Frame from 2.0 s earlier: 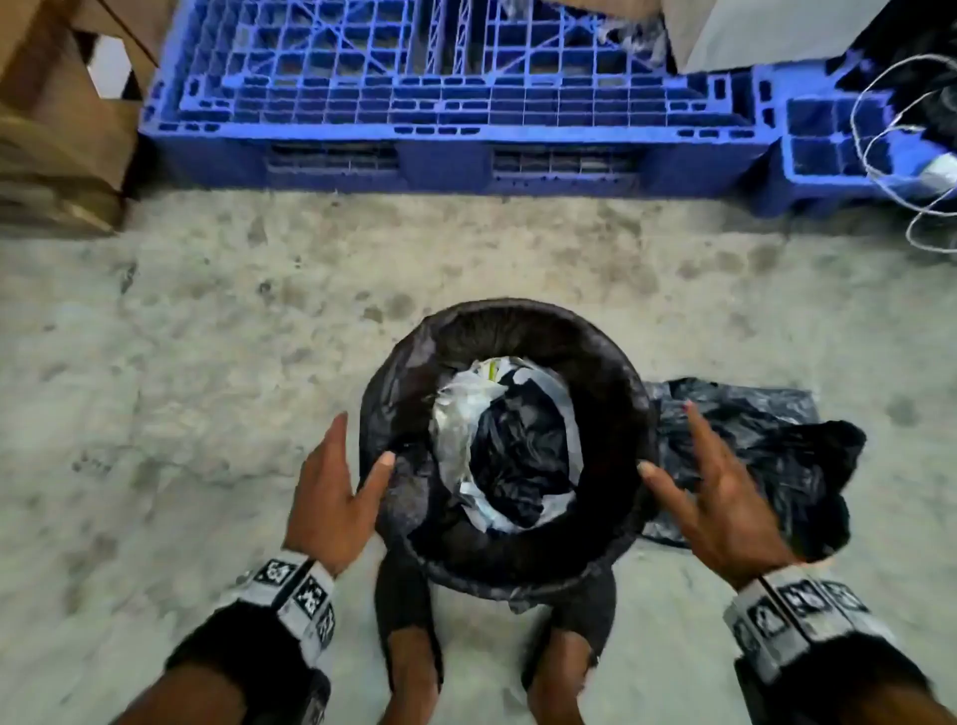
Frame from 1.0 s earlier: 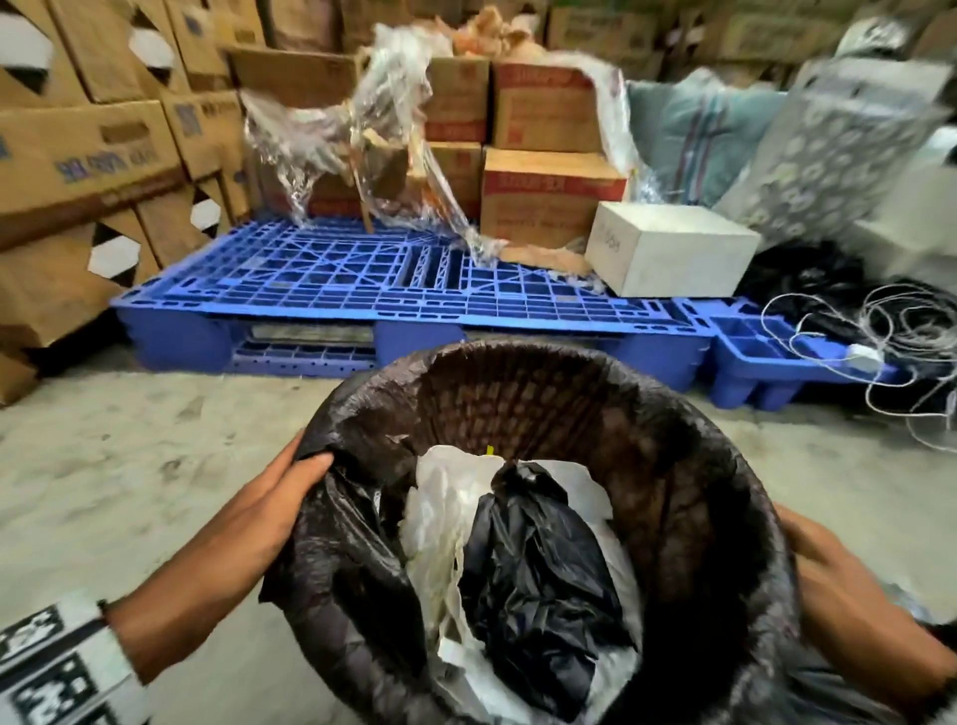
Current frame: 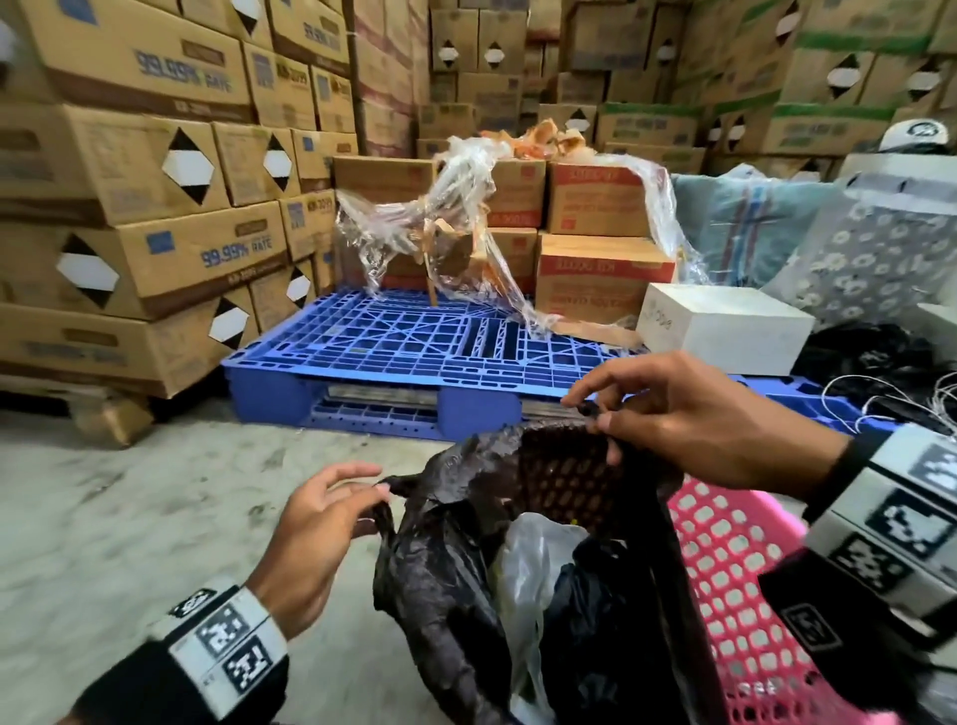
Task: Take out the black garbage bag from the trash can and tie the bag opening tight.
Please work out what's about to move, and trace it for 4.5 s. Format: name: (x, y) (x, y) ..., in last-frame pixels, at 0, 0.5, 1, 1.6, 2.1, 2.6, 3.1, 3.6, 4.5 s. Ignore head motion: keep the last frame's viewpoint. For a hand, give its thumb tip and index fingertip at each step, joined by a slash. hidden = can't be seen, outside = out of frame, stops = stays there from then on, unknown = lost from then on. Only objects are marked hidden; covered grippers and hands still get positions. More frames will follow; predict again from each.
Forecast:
filled black garbage bag: (538, 583) (605, 536) (631, 563) (603, 557) (603, 550) (620, 553) (630, 545) (608, 542) (601, 551)
left hand: (386, 490)/(388, 471) (651, 361)/(675, 342) (655, 435)/(609, 425) (514, 489)/(522, 473) (549, 403)/(525, 433) (667, 423)/(671, 448) (693, 460)/(652, 487) (634, 439)/(587, 468) (616, 441)/(599, 472)
right hand: (593, 414)/(567, 412) (613, 426)/(608, 439) (758, 501)/(747, 511) (726, 447)/(771, 476) (731, 393)/(731, 422) (673, 460)/(681, 446) (664, 400)/(664, 380) (623, 461)/(640, 459) (645, 513)/(637, 457)

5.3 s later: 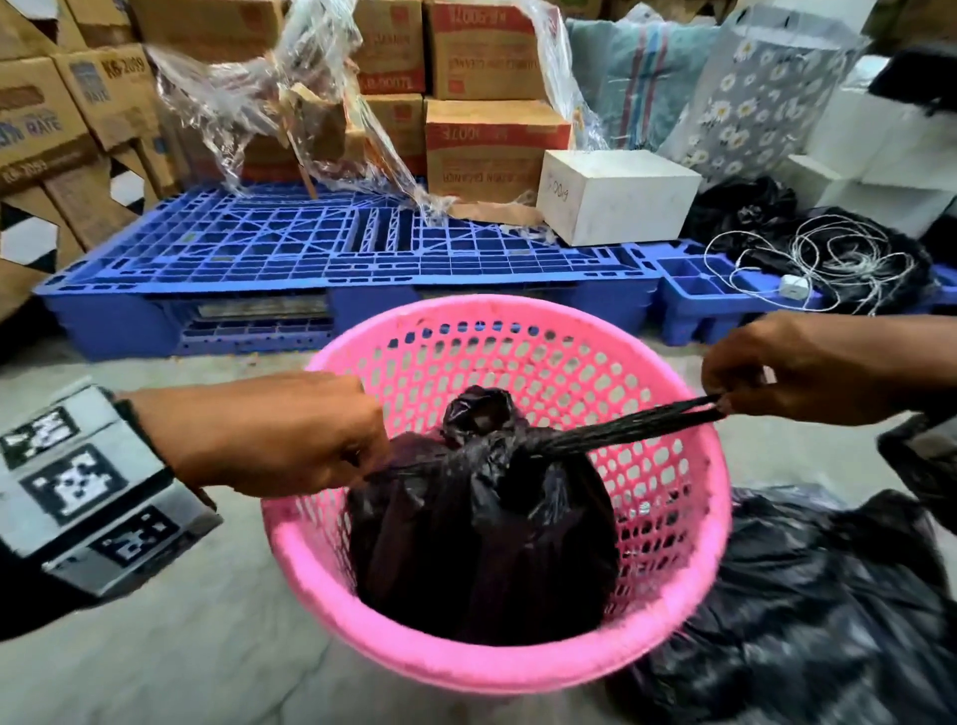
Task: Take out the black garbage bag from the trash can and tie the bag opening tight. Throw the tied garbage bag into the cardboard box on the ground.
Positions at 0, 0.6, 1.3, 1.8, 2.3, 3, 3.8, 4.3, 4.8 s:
filled black garbage bag: (481, 523) (478, 489) (478, 479) (469, 495) (465, 494) (471, 462) (548, 170) hidden hidden
pink perforated trash can: (501, 493) (501, 493) (501, 493) (501, 493) (501, 493) (501, 493) (501, 493) (441, 267) hidden
left hand: (352, 467)/(348, 457) (477, 335)/(498, 357) (487, 361)/(470, 393) (482, 377)/(483, 373) (455, 357)/(466, 382) (480, 368)/(508, 362) (396, 131)/(441, 151) unknown
right hand: (714, 402)/(727, 409) (529, 309)/(531, 311) (487, 380)/(482, 384) (489, 370)/(495, 392) (485, 360)/(493, 359) (497, 337)/(493, 336) (758, 200)/(668, 277) unknown

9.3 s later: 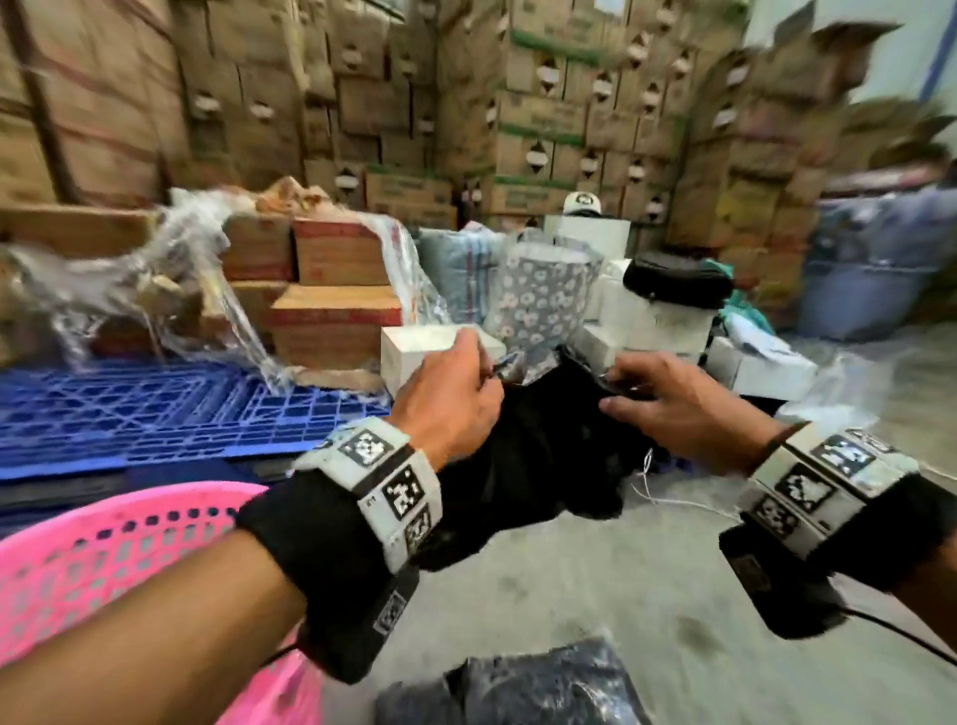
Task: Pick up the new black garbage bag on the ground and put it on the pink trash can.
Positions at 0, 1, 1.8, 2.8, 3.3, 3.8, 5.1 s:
new black garbage bag: (531, 456) outside (110, 502) (63, 684) (84, 724) (26, 713) outside
left hand: (497, 378)/(487, 368) outside outside outside/(0, 607) (4, 712)/outside outside outside
right hand: (599, 405)/(614, 406) (114, 346)/(143, 376) (264, 334)/(271, 358) (232, 562)/(226, 573) (154, 657)/(176, 654) (188, 602)/(229, 607) (137, 653)/(245, 625)

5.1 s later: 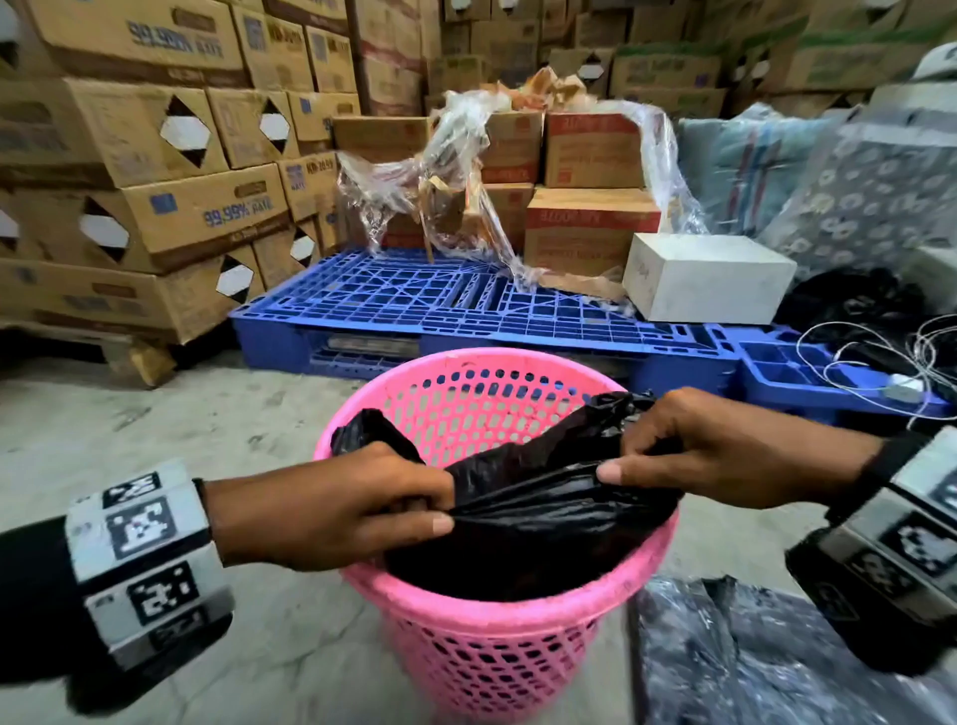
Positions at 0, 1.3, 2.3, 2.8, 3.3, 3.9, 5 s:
new black garbage bag: (516, 516) (508, 543) (511, 523) (539, 500) (546, 533) (480, 519) (475, 463)
pink perforated trash can: (493, 531) (493, 531) (493, 531) (537, 477) (550, 516) (501, 510) (491, 521)
left hand: (465, 517)/(429, 530) (309, 510)/(315, 510) (362, 480)/(389, 433) (376, 452)/(427, 419) (381, 503)/(392, 446) (368, 416)/(393, 367) (314, 488)/(345, 498)
right hand: (591, 470)/(676, 476) (651, 507)/(682, 513) (624, 438)/(618, 389) (652, 419)/(649, 419) (670, 425)/(680, 443) (649, 451)/(659, 485) (614, 499)/(613, 550)

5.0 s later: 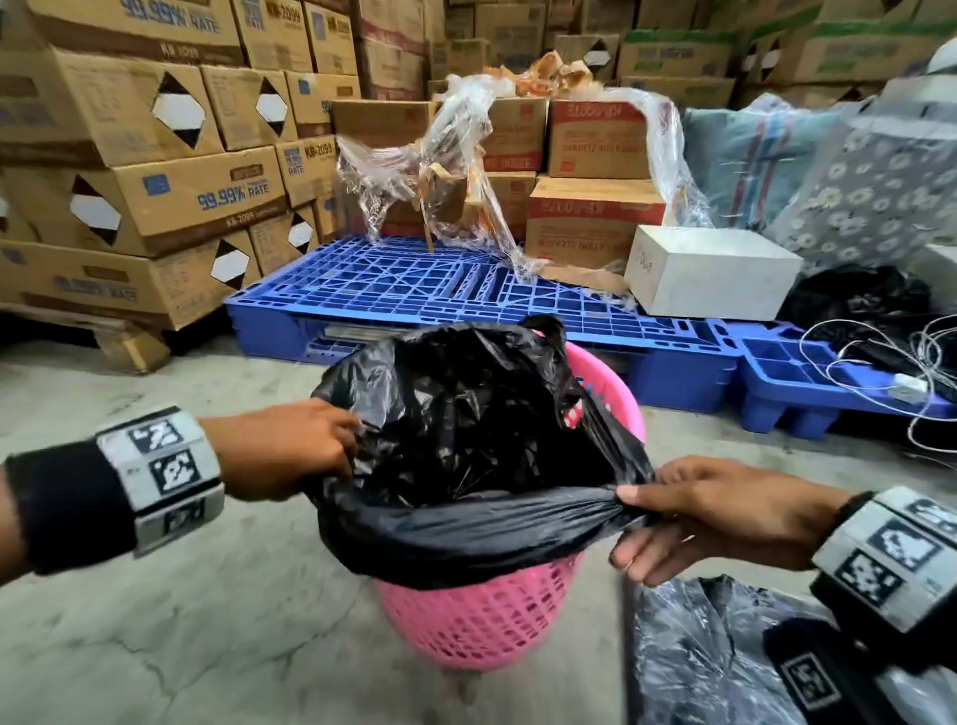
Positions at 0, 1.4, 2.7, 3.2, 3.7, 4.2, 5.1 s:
new black garbage bag: (471, 456) (506, 402) (513, 437) (515, 520) (516, 538) (536, 518) (539, 539)
pink perforated trash can: (486, 516) (512, 504) (512, 504) (518, 572) (538, 547) (538, 547) (556, 567)
left hand: (305, 479)/(337, 490) (445, 507)/(443, 500) (448, 513)/(453, 481) (444, 659)/(394, 615) (416, 434)/(409, 390) (409, 447)/(387, 488) (403, 453)/(365, 475)
right hand: (614, 496)/(612, 548) (607, 454)/(589, 463) (618, 501)/(630, 481) (626, 661)/(623, 603) (503, 561)/(436, 445) (458, 595)/(424, 539) (477, 528)/(466, 476)

